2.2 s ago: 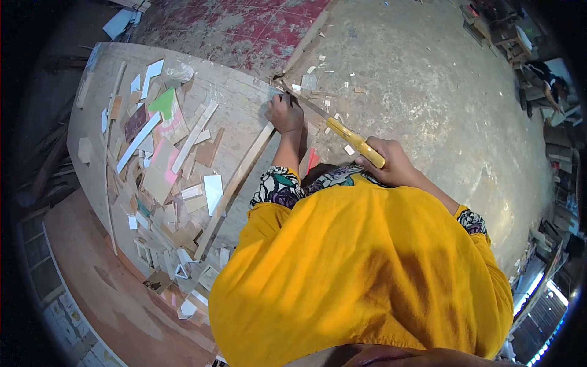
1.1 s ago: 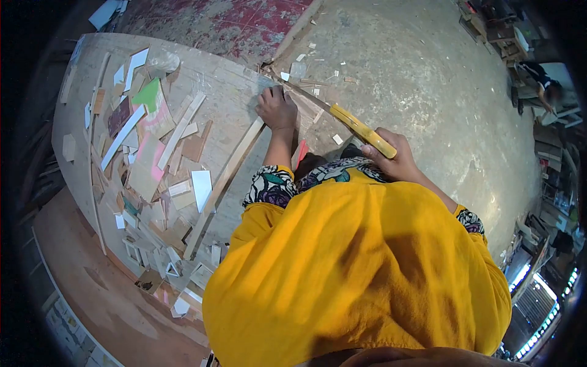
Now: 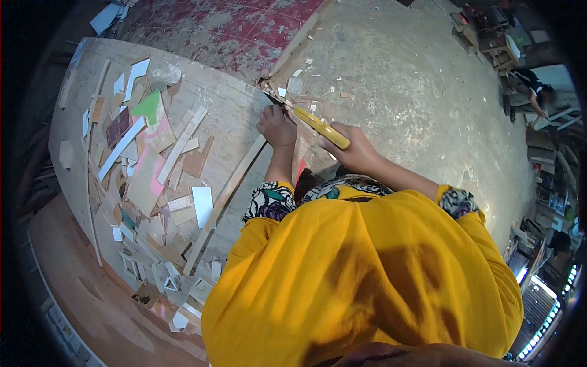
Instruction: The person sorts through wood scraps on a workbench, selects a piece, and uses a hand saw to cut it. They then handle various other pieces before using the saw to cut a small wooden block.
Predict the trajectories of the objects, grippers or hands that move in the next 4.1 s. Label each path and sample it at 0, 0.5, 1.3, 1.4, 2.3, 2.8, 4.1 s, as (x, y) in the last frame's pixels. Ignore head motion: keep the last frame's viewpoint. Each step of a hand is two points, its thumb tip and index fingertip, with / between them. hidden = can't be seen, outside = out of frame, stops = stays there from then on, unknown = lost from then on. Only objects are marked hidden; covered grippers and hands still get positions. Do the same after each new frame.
hand saw with yellow handle: (301, 114) (305, 106) (322, 121) (301, 107) (299, 127) (309, 107) (314, 91)
right hand: (321, 144)/(330, 140) (328, 131)/(333, 131) (352, 150)/(359, 153) (326, 132)/(332, 131) (328, 148)/(336, 142) (340, 134)/(340, 132) (338, 106)/(341, 111)

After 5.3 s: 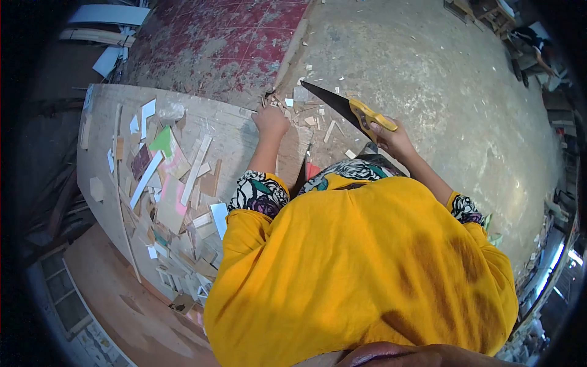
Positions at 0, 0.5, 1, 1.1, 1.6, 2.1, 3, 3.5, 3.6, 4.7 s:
hand saw with yellow handle: (352, 109) (357, 115) (351, 120) (351, 121) (345, 120) (322, 133) (312, 141) (300, 116) (304, 116) (295, 133)
long pale wooden strip: hidden hidden hidden (283, 121) (279, 127) (258, 180) (250, 199) (248, 202) stops
left hand: (287, 117)/(276, 114) (280, 114)/(279, 113) (284, 120)/(282, 114) (282, 118)/(278, 109) (278, 126)/(275, 120) (283, 124)/(277, 120) (284, 128)/(277, 124) stops
right hand: (371, 124)/(369, 126) (374, 132)/(372, 134) (368, 138)/(367, 139) (367, 139)/(366, 141) (362, 140)/(363, 142) (351, 162)/(353, 159) (343, 173)/(348, 171) (324, 137)/(328, 135) (329, 137)/(333, 136) (326, 158)/(333, 153)

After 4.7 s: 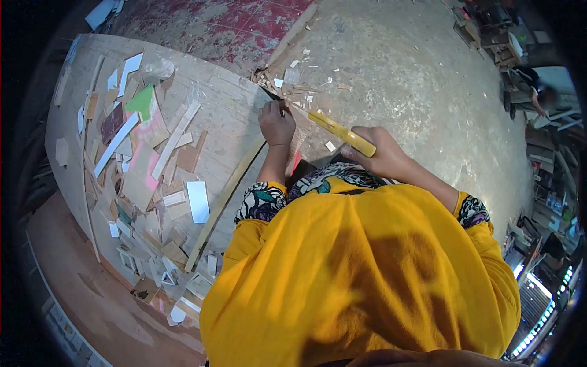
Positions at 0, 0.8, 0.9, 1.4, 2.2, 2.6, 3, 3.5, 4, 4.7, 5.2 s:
hand saw with yellow handle: (316, 117) (323, 114) (320, 112) (324, 116) (333, 116) (330, 121) (332, 132) (335, 128) (334, 132) (338, 128) (335, 134)
long pale wooden strip: (229, 187) (231, 185) (230, 185) (232, 181) (224, 183) (227, 184) (228, 182) (228, 181) (229, 180) stops
right hand: (346, 151)/(351, 146) (355, 147)/(359, 145) (351, 147)/(357, 144) (353, 149)/(358, 145) (359, 149)/(358, 145) (357, 158)/(359, 156) (362, 167)/(365, 166) (362, 163)/(369, 165) (359, 167)/(367, 168) (363, 156)/(363, 157) (356, 166)/(362, 167)

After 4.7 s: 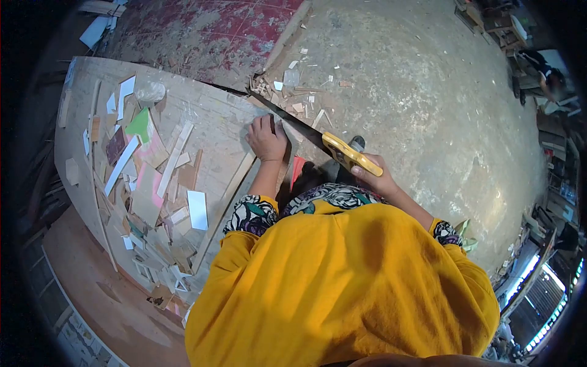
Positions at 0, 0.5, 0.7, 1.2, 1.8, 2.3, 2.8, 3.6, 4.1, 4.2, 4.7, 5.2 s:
hand saw with yellow handle: (325, 141) (322, 147) (316, 140) (303, 126) (321, 134) (343, 127) (343, 128) (325, 122) (260, 115) (241, 113) (202, 133) (197, 134)
long pale wooden strip: (230, 192) (228, 194) (229, 195) (227, 194) (226, 196) (206, 258) (283, 119) (226, 206) (225, 206) (223, 209) (224, 210) (219, 228)
left hand: (278, 124)/(270, 117) (277, 124)/(269, 118) (276, 124)/(268, 119) (277, 124)/(270, 120) (275, 124)/(269, 117) (280, 125)/(280, 113) (288, 126)/(287, 114) (263, 155)/(261, 148) (271, 155)/(263, 144) (272, 159)/(263, 146) (285, 193)/(270, 187) (227, 238)/(211, 246)
right hand: (353, 170)/(354, 169) (346, 180)/(353, 180) (341, 172)/(347, 173) (327, 158)/(328, 157) (348, 167)/(348, 162) (363, 163)/(366, 160) (360, 165)/(365, 165) (349, 162)/(358, 160) (304, 135)/(305, 125) (282, 125)/(280, 114) (246, 147)/(230, 145) (266, 174)/(268, 169)

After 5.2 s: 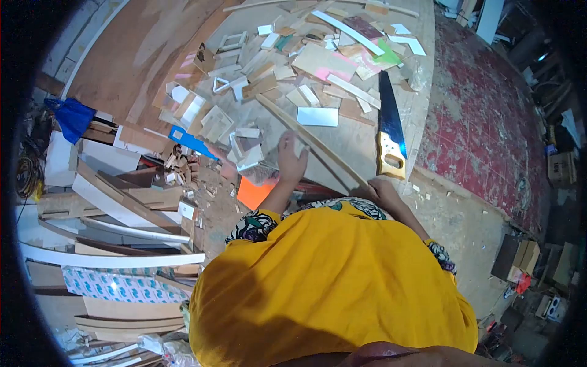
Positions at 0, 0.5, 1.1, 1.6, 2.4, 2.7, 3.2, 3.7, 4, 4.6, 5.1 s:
long pale wooden strip: (316, 143) (301, 120) (257, 79) (263, 85) (281, 98) (268, 101) (268, 100) (239, 85) (174, 72) (228, 92) (226, 87)
left hand: (306, 150)/(297, 133) (266, 89)/(269, 88) (217, 54)/(225, 53) (184, 61)/(189, 56) (195, 74)/(202, 69) (211, 83)/(215, 80) (235, 80)/(237, 78) (163, 19)/(171, 18) (170, 31)/(177, 35) (226, 82)/(228, 86) (224, 77)/(227, 82)
right hand: (367, 189)/(369, 189) (366, 184)/(365, 189) (322, 139)/(321, 144) (344, 127)/(347, 118) (368, 134)/(364, 129) (368, 143)/(366, 143) (340, 154)/(339, 152) (293, 125)/(293, 121) (314, 126)/(313, 129) (351, 135)/(350, 140) (353, 134)/(352, 138)

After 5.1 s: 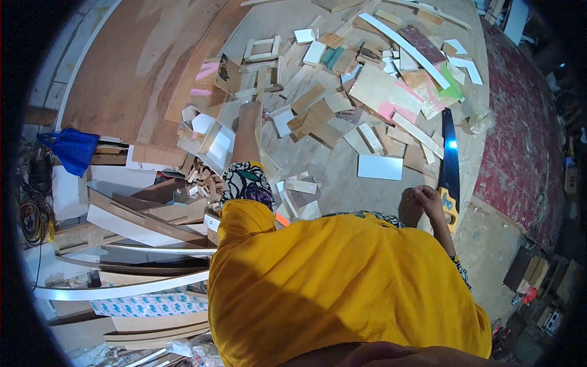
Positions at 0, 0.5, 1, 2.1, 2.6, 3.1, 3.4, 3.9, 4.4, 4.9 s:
long pale wooden strip: (260, 110) (260, 111) (260, 110) (254, 88) stops
left hand: (259, 102)/(264, 109) (259, 100)/(264, 108) (258, 100)/(263, 107) (251, 97)/(249, 89) stops

